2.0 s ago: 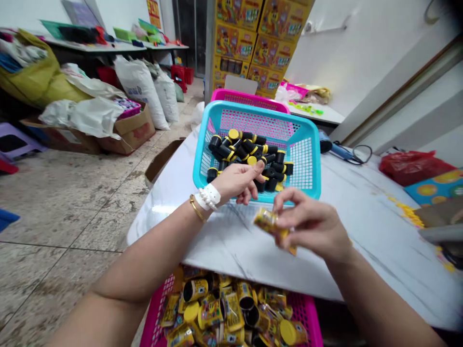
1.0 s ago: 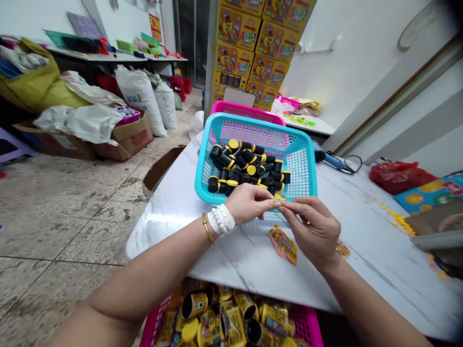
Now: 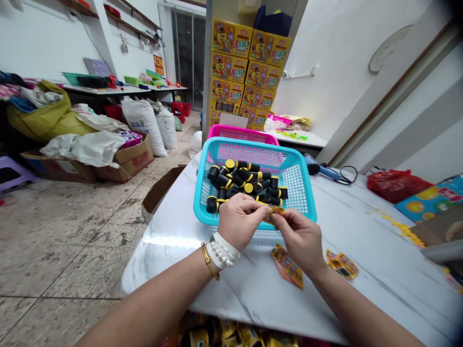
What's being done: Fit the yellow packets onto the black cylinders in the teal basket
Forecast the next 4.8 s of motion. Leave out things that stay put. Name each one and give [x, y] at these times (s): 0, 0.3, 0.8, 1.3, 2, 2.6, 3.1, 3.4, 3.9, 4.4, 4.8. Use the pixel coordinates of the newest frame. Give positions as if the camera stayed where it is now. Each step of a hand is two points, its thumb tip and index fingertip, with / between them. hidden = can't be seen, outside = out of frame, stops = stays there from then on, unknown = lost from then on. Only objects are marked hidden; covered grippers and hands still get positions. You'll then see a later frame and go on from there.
yellow packet sleeve: [272, 212] [267, 206] [263, 202] [264, 201] [264, 207] [266, 214] [268, 209] [268, 209] [266, 214] [271, 222] [273, 235]
black cylinder with yellow cap: hidden hidden [288, 203] [280, 202] [269, 207] [269, 215] [269, 209] [270, 210] [268, 215] [272, 222] [274, 236]
left hand: [270, 210]/[270, 213] [274, 210]/[267, 215] [266, 200]/[265, 203] [263, 198]/[261, 203] [278, 210]/[270, 204] [275, 212]/[272, 214] [274, 214]/[268, 214] [274, 219]/[272, 208] [278, 210]/[268, 216] [278, 206]/[270, 227] [278, 205]/[273, 219]
right hand: [273, 217]/[272, 223] [280, 193]/[275, 197] [289, 205]/[287, 198] [286, 200]/[284, 201] [278, 217]/[280, 201] [274, 223]/[275, 210] [273, 221]/[275, 210] [278, 214]/[275, 214] [275, 215]/[272, 216] [277, 229]/[278, 216] [286, 246]/[287, 238]

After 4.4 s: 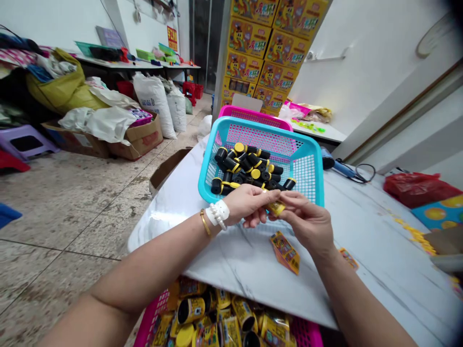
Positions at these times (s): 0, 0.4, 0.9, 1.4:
pink basket of wrapped cylinders: [228, 318] [228, 318] [228, 318] outside
yellow packet sleeve: [274, 206] [275, 218] hidden hidden
black cylinder with yellow cap: [275, 206] [276, 219] hidden hidden
left hand: [284, 190]/[273, 211] [284, 189]/[276, 204] [309, 331]/[303, 303] [160, 337]/[156, 297]
right hand: [279, 214]/[283, 201] [286, 229]/[289, 221] outside/[281, 345] outside

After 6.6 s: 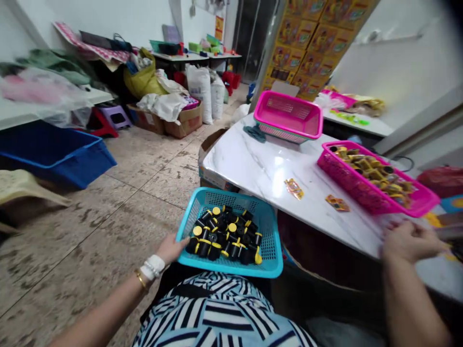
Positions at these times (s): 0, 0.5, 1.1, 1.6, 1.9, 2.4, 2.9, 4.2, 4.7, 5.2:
teal basket: [231, 233] [238, 242] [232, 237] [233, 238] [233, 240] [233, 243] [236, 243] [240, 236] stops
stack of yellow packets: [294, 188] [296, 188] [295, 187] [294, 186] [296, 186] [305, 190] [230, 222] [232, 220] [233, 220] [237, 222]
left hand: [193, 239]/[189, 242] [198, 248]/[196, 255] [193, 249]/[191, 256] [194, 245]/[193, 252] [194, 246]/[193, 251] [191, 250]/[188, 257] [189, 253]/[189, 260] [223, 218]/[220, 227] [220, 215]/[219, 225] [232, 226]/[226, 237]

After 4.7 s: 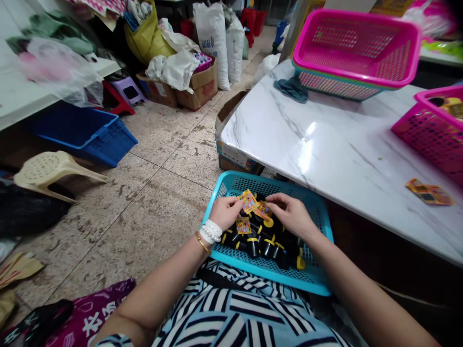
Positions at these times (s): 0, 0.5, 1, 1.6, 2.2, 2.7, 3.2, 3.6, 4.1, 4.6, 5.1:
yellow packet sleeve: hidden [265, 200] [274, 207] [266, 222] [264, 225] [258, 226] [258, 225] [258, 208] [245, 220] [258, 214] [258, 216]
black cylinder with yellow cap: hidden hidden hidden hidden hidden hidden hidden hidden [257, 243] [279, 216] [272, 219]
left hand: [242, 201]/[242, 213] [258, 214]/[251, 226] [253, 209]/[254, 216] [260, 224]/[258, 226] [257, 225]/[253, 231] [249, 220]/[252, 226] [258, 226]/[255, 224] [258, 214]/[254, 218] [246, 216]/[244, 219] [258, 212]/[257, 215] [259, 211]/[258, 213]
right hand: [268, 204]/[266, 202] [265, 203]/[271, 215] [270, 211]/[273, 223] [266, 227]/[265, 238] [263, 231]/[261, 238] [266, 227]/[265, 237] [263, 227]/[264, 235] [261, 216]/[262, 221] [252, 246]/[257, 237] [281, 217]/[278, 209] [273, 219]/[275, 214]

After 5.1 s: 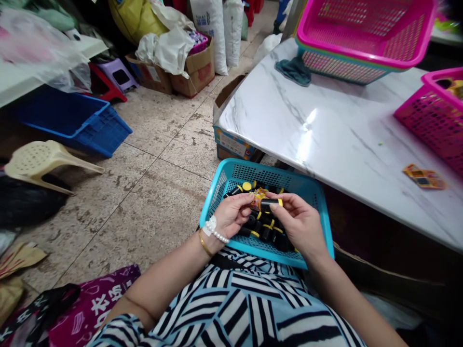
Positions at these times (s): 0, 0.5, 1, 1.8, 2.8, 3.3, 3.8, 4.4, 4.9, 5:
yellow packet sleeve: [257, 201] [260, 202] [262, 197] [268, 207] [264, 206] [266, 218] [268, 223] [260, 225] [236, 181] [236, 181]
black cylinder with yellow cap: [271, 204] [275, 205] [268, 199] [271, 209] [266, 208] [268, 219] [269, 223] [261, 227] [236, 181] [236, 181]
left hand: [257, 196]/[256, 199] [255, 194]/[252, 195] [276, 199]/[273, 196] [270, 206]/[268, 201] [268, 204]/[262, 205] [267, 204]/[264, 218] [267, 210]/[261, 230] [267, 213]/[257, 237] [249, 188]/[248, 193] [254, 198]/[250, 194]
right hand: [272, 203]/[273, 199] [270, 211]/[276, 202] [273, 211]/[276, 195] [277, 217]/[278, 208] [271, 217]/[273, 208] [269, 230]/[269, 219] [276, 227]/[274, 223] [268, 232]/[265, 229] [269, 197]/[264, 193] [267, 198]/[264, 193]

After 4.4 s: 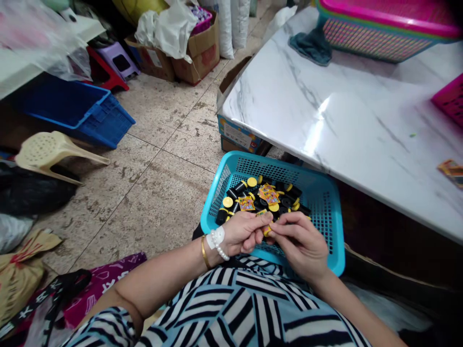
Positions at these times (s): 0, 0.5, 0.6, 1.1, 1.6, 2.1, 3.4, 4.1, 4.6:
yellow packet sleeve: [265, 225] [240, 175] stops
black cylinder with yellow cap: [266, 227] [240, 175] stops
yellow packet sleeve: [247, 203] [247, 203] [247, 203] [247, 203] [247, 203] [253, 200] [256, 208] [258, 209] [260, 207]
left hand: [273, 212]/[262, 237] [254, 184]/[253, 189] [259, 195]/[254, 190] [256, 187]/[256, 175] [251, 186]/[250, 178] [256, 206]/[253, 191] [249, 192]/[257, 182] [256, 202]/[255, 199] [260, 201]/[257, 201]
right hand: [274, 233]/[271, 230] [275, 194]/[270, 189] [273, 194]/[270, 188] [278, 191]/[276, 185] [272, 197]/[266, 191] [269, 198]/[264, 194] [270, 198]/[267, 198] [273, 195]/[273, 198] [271, 194]/[273, 191]

